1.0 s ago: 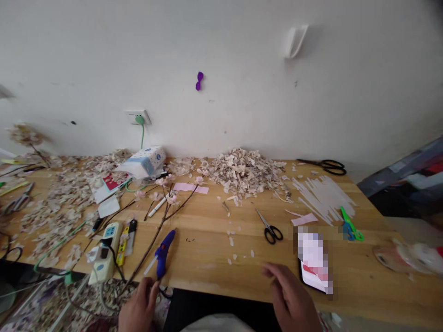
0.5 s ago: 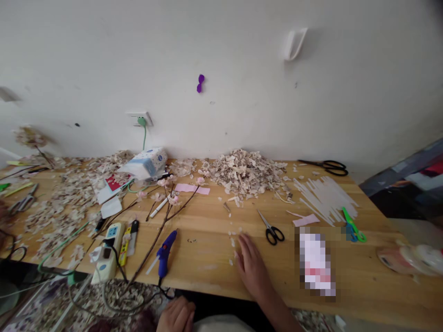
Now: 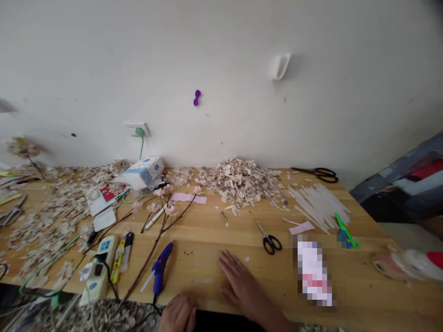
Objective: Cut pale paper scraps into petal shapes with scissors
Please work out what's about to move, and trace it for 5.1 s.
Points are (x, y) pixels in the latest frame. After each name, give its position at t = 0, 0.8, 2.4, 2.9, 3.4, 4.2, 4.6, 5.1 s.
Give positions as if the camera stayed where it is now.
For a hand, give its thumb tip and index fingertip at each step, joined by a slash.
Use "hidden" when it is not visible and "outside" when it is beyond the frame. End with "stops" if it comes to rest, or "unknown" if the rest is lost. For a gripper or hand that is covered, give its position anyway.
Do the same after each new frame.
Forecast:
small black-handled scissors: (267, 238) (267, 238) (267, 238) (267, 238) (267, 238) (265, 236) (265, 237) (237, 291)
pale paper scrap: hidden hidden hidden hidden hidden (221, 260) (216, 258) (212, 258)
left hand: (191, 308)/(199, 309) (216, 274)/(224, 255) unknown
right hand: (224, 282)/(220, 258) (228, 246)/(223, 231) (226, 195)/(228, 190) (217, 192)/(218, 186) (224, 227)/(216, 227) (270, 239)/(267, 239) (268, 244)/(270, 245) (234, 307)/(233, 298)

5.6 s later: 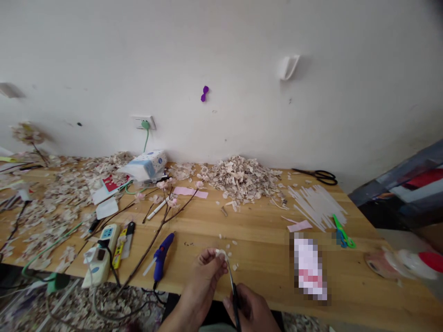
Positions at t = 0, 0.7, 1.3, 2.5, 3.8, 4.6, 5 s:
small black-handled scissors: (233, 287) (235, 281) (236, 285) (239, 289) (241, 285) stops
pale paper scrap: (221, 254) (222, 251) (221, 253) (224, 256) (231, 258) stops
left hand: (226, 255)/(221, 255) (228, 255)/(224, 255) (229, 258)/(226, 261) (232, 258)/(230, 266) (238, 259)/(231, 269) (240, 266)/(235, 272) (239, 263)/(234, 273)
right hand: (223, 298)/(232, 309) (226, 293)/(238, 307) (230, 296)/(239, 311) (233, 299)/(239, 312) (237, 297)/(241, 309) (240, 298)/(241, 306) (241, 299)/(243, 307)

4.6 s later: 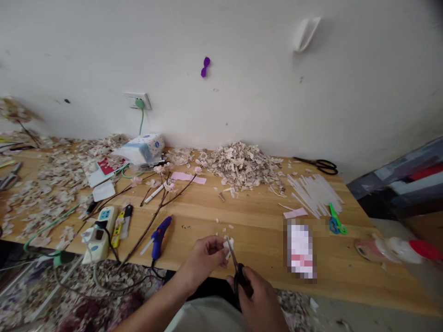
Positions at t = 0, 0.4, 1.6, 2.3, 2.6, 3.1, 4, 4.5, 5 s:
small black-handled scissors: (237, 267) (237, 267) (237, 272) (238, 273) (238, 273) (237, 274) (237, 273) (236, 273) (234, 276)
pale paper scrap: (228, 245) (226, 244) (225, 251) (225, 253) (226, 248) (226, 247) (223, 249) (222, 250) (220, 253)
left hand: (235, 249)/(230, 254) (234, 246)/(229, 255) (233, 255)/(225, 260) (234, 266)/(229, 263) (231, 250)/(229, 257) (229, 247)/(225, 254) (229, 249)/(222, 255) (227, 248)/(223, 256) (226, 258)/(221, 260)
right hand: (233, 276)/(234, 283) (234, 277)/(235, 284) (233, 284)/(235, 289) (233, 283)/(237, 293) (232, 282)/(235, 291) (230, 282)/(235, 292) (231, 282)/(235, 292) (230, 283)/(234, 293) (230, 289)/(237, 296)

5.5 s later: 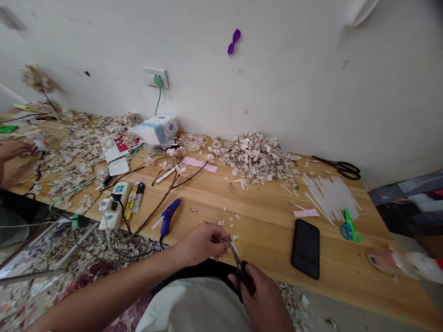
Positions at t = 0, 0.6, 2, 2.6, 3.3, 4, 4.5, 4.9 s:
small black-handled scissors: (239, 264) (241, 262) (240, 263) (239, 262) (239, 263) (236, 265) (236, 269) (237, 273)
pale paper scrap: (230, 243) (231, 239) (231, 239) (232, 239) (231, 240) (229, 245) (227, 250) (226, 254)
left hand: (234, 249)/(229, 249) (239, 241)/(233, 248) (236, 244)/(231, 247) (241, 242)/(231, 247) (235, 247)/(231, 247) (225, 253)/(227, 257) (223, 256)/(226, 264) (227, 262)/(224, 268)
right hand: (235, 274)/(238, 282) (235, 270)/(237, 278) (237, 273)/(240, 277) (236, 273)/(237, 276) (236, 272)/(239, 279) (236, 277)/(237, 281) (239, 281)/(239, 286) (240, 285)/(240, 291)

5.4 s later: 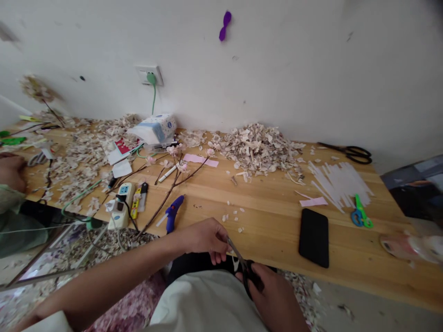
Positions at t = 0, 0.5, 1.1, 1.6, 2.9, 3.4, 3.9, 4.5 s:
small black-handled scissors: (243, 263) (260, 251) (247, 267) (271, 234) (269, 226) (266, 224) stops
pale paper scrap: (230, 245) (237, 241) (232, 243) (209, 212) hidden hidden hidden hidden
left hand: (237, 255)/(229, 256) (244, 240)/(236, 249) (239, 250)/(231, 252) (214, 211)/(210, 214) (233, 224)/(241, 208) (231, 217)/(245, 213) (229, 206)/(236, 201) (237, 160)/(233, 156)
right hand: (247, 274)/(247, 283) (249, 256)/(249, 258) (248, 279)/(254, 287) (274, 243)/(272, 239) (271, 231)/(266, 225) unknown

